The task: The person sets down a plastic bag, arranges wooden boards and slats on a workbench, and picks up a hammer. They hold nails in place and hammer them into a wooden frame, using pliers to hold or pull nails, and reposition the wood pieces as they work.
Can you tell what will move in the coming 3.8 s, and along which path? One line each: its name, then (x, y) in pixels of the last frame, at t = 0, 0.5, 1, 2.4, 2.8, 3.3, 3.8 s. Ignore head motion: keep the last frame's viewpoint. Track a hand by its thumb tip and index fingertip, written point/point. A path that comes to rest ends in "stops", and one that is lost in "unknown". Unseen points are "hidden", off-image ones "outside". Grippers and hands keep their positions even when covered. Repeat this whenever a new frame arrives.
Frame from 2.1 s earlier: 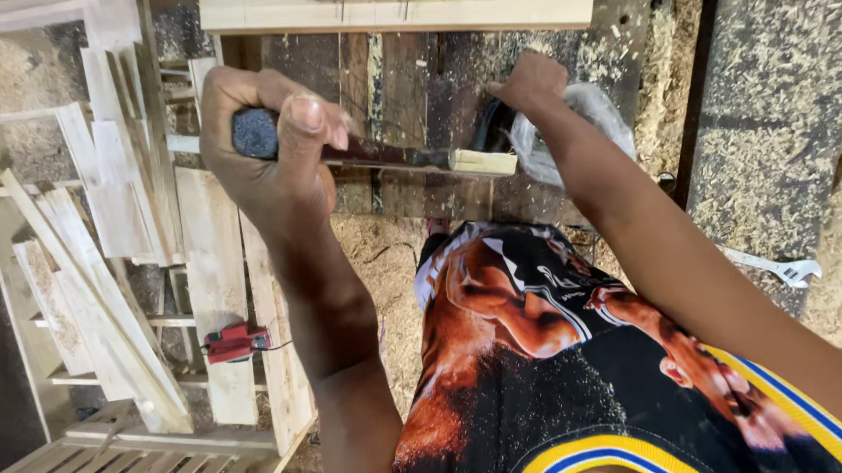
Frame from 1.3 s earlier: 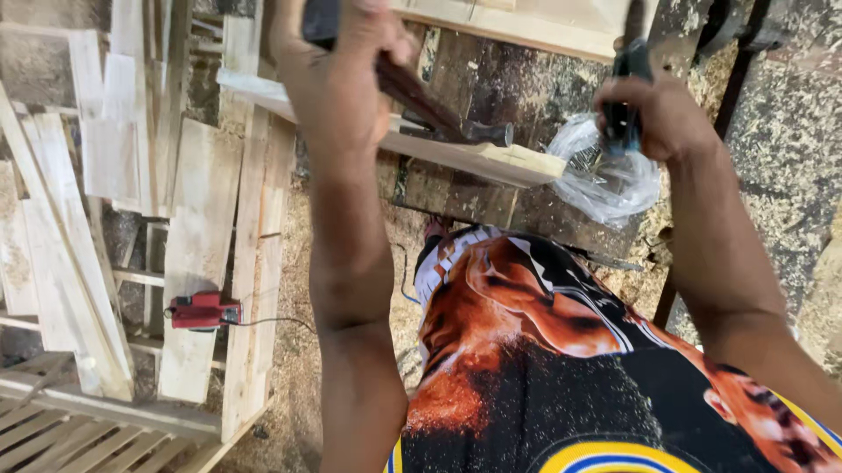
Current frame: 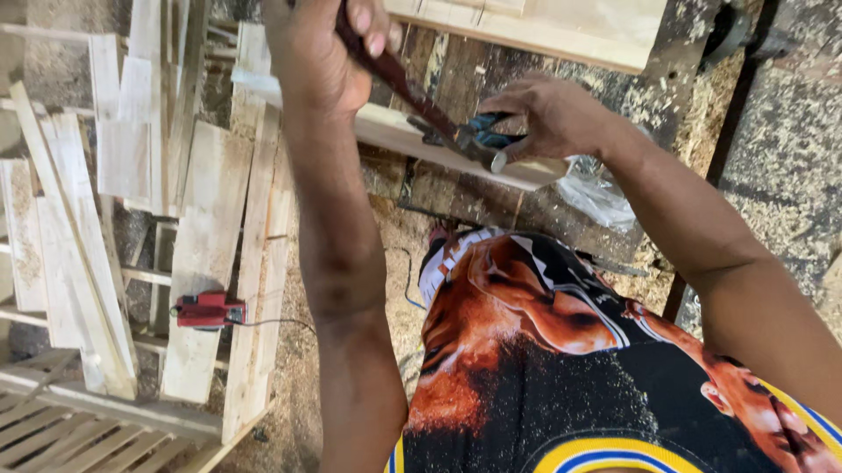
claw hammer with dark wooden handle: (410, 92) (406, 101) (392, 88) (364, 127) (449, 125) (430, 110) (422, 98)
left hand: outside/(345, 3) outside/(343, 13) (305, 29)/(276, 11) (322, 162)/(293, 171) (309, 76)/(278, 91) outside (458, 78)/(424, 34)
right hand: (507, 162)/(484, 113) (489, 151)/(460, 99) (325, 92)/(334, 78) (327, 144)/(330, 95) (425, 198)/(426, 171) (383, 144)/(391, 97) (432, 149)/(410, 51)

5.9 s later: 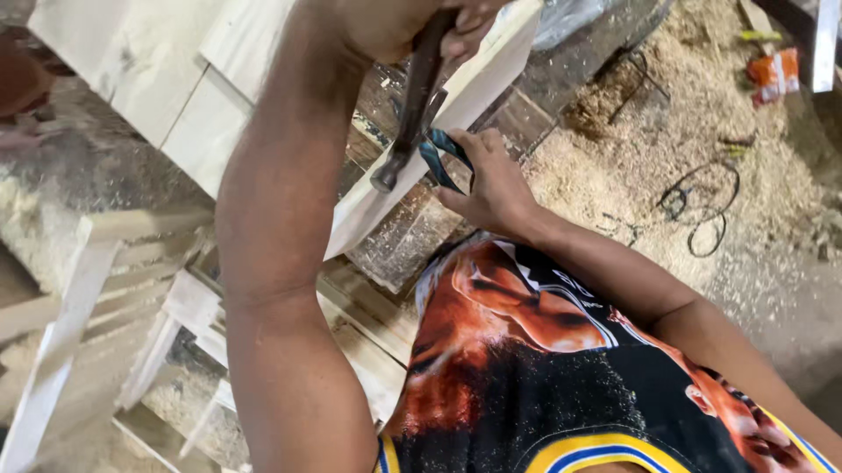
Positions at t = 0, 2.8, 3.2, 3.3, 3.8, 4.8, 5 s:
claw hammer with dark wooden handle: (418, 89) (167, 93) (179, 97) (183, 80) (221, 79) (187, 160) (183, 112)
pliers with blue-black handles: (443, 155) (324, 95) (324, 95) (329, 95) (355, 124) hidden hidden
left hand: outside/(462, 32) (183, 93)/(192, 91) (186, 80)/(200, 93) (185, 53)/(203, 75) (211, 32)/(229, 57) (176, 177)/(198, 183) (125, 172)/(150, 177)

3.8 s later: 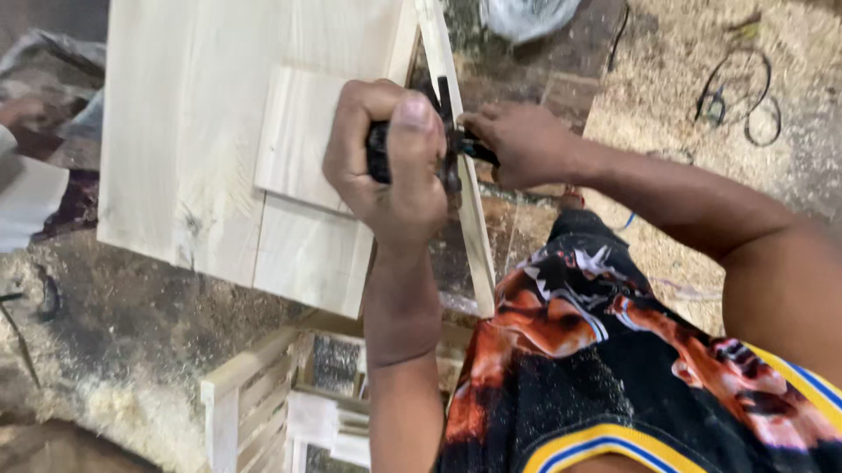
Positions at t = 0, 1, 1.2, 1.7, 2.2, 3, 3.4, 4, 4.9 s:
claw hammer with dark wooden handle: (410, 147) (393, 244) (378, 198) (344, 214) (345, 243) (475, 325) (515, 384) (584, 328) (574, 229)
pliers with blue-black handles: (480, 148) hidden hidden (578, 141) (578, 141) (578, 141) (578, 141) (499, 170) (489, 175)
thin metal nail: hidden hidden hidden hidden hidden (546, 103) hidden hidden (538, 118)
left hand: (397, 106)/(408, 124) (398, 262)/(406, 262) (353, 280)/(364, 277) (246, 300)/(267, 294) (204, 218)/(246, 236) (507, 345)/(506, 346) (559, 353)/(560, 359) (639, 320)/(632, 330) (601, 224)/(592, 234)

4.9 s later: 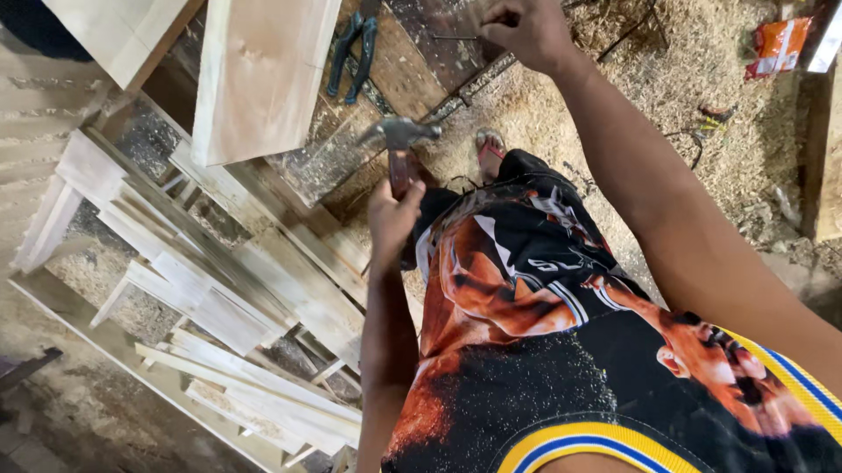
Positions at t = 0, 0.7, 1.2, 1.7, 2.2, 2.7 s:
claw hammer with dark wooden handle: (399, 168) (413, 117) (427, 69) (422, 62) (424, 68) (391, 87)
left hand: (421, 180)/(411, 184) (430, 139)/(417, 134) (439, 97)/(417, 91) (435, 85)/(410, 77) (439, 93)/(418, 91) (407, 104)/(384, 109)
right hand: (482, 32)/(483, 24) (466, 23)/(486, 9) unknown

